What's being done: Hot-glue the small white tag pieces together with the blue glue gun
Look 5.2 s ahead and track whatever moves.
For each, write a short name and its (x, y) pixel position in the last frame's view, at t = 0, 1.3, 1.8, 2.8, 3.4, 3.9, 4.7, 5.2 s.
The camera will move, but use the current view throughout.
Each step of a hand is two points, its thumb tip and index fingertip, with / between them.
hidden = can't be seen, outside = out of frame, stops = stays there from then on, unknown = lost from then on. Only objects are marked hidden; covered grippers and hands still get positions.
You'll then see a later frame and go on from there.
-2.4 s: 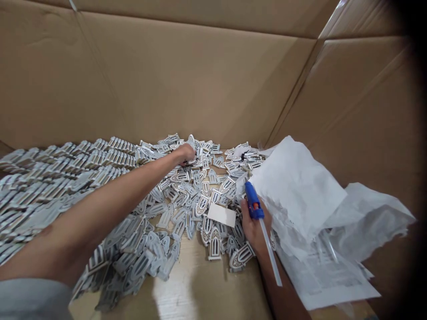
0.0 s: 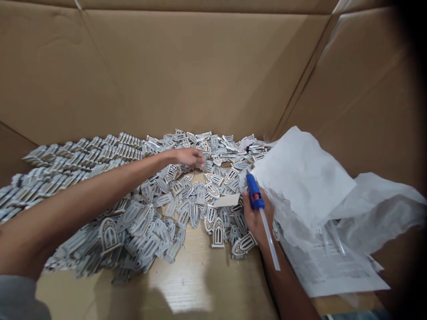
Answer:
blue hot glue gun: (254, 192) (255, 197) (243, 211) (226, 268) (199, 283) (216, 284) (235, 308) (236, 301)
white arch-shaped tag: (227, 201) (229, 206) (225, 208) (205, 286) (190, 305) (194, 298) (211, 315) (209, 304)
small thin white tag strip: (203, 164) (159, 194) (176, 273) (195, 302) hidden hidden hidden hidden
left hand: (206, 165)/(202, 170) (163, 198)/(174, 205) (191, 269)/(194, 265) (196, 312)/(207, 298) outside/(206, 301) outside/(203, 287) outside/(210, 313) outside/(211, 276)
right hand: (246, 193)/(248, 198) (245, 202)/(252, 208) (230, 221)/(239, 220) (207, 279)/(219, 276) (195, 305)/(194, 295) (200, 300)/(205, 284) outside/(228, 311) (225, 312)/(234, 313)

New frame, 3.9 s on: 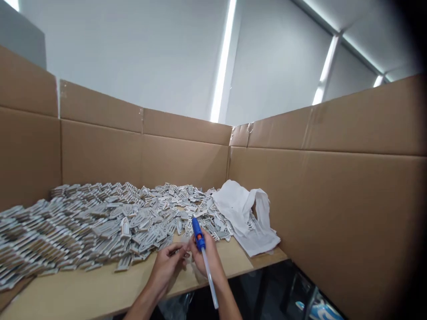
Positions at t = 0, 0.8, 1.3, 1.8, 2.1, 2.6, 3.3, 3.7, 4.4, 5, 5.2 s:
blue hot glue gun: (198, 233) (208, 240) (209, 240) (213, 237) (220, 235) (216, 238) (215, 238) (220, 237) (225, 236) (218, 237) (220, 235)
white arch-shaped tag: (186, 246) (196, 247) (194, 249) (193, 247) (190, 247) (195, 246) (196, 248) (200, 245) (204, 243) (199, 245) (198, 248)
left hand: (190, 246)/(190, 250) (202, 253)/(195, 256) (203, 257)/(195, 243) (200, 256)/(191, 243) (199, 256)/(188, 242) (199, 252)/(194, 247) (194, 244)/(195, 253) (185, 239)/(184, 250) (197, 252)/(190, 236) (200, 253)/(199, 249) (200, 253)/(198, 248)
right hand: (190, 244)/(192, 238) (201, 246)/(205, 245) (203, 251)/(208, 248) (204, 245)/(207, 242) (210, 239)/(212, 239) (207, 245)/(209, 244) (202, 244)/(206, 240) (207, 242)/(212, 239) (212, 239)/(216, 238) (206, 241)/(210, 238) (207, 239)/(212, 237)

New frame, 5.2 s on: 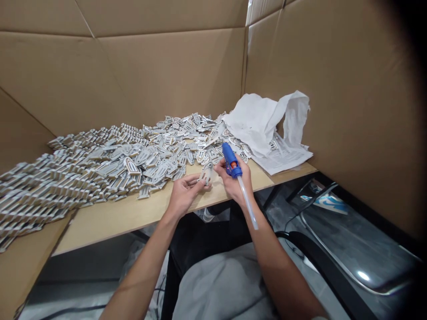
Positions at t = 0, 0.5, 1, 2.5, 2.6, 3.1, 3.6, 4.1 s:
blue hot glue gun: (231, 160) (220, 166) (211, 170) (210, 177) (210, 178) (209, 177) (205, 181) (221, 168)
white arch-shaped tag: (207, 175) (206, 179) (201, 179) (188, 175) (188, 175) (188, 174) (185, 174) (196, 176)
left hand: (209, 180)/(208, 175) (210, 182)/(208, 175) (207, 179)/(204, 178) (201, 177)/(192, 172) (200, 177)/(192, 173) (200, 177)/(191, 175) (199, 176)/(191, 173) (197, 173)/(193, 179)
right hand: (215, 166)/(221, 164) (213, 175)/(217, 171) (208, 175)/(209, 172) (201, 185)/(216, 187) (201, 185)/(215, 187) (201, 184)/(211, 187) (198, 188)/(210, 189) (210, 173)/(222, 178)

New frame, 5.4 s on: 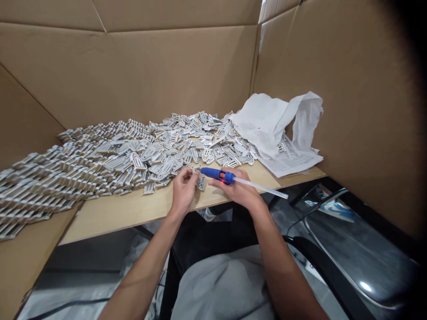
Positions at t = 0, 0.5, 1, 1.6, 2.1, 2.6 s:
blue hot glue gun: (218, 175) (218, 176) (217, 179) (224, 169) (239, 161) (240, 162)
white arch-shaped tag: (200, 180) (200, 181) (201, 181) (202, 174) (210, 174) (115, 166)
left hand: (200, 171)/(195, 179) (200, 171)/(195, 179) (200, 173)/(196, 180) (205, 173)/(198, 173) (213, 180)/(209, 172) (154, 172)/(146, 173)
right hand: (209, 182)/(221, 184) (208, 183)/(221, 184) (207, 187)/(221, 189) (214, 175)/(218, 178) (221, 168)/(231, 172) (222, 167)/(231, 174)

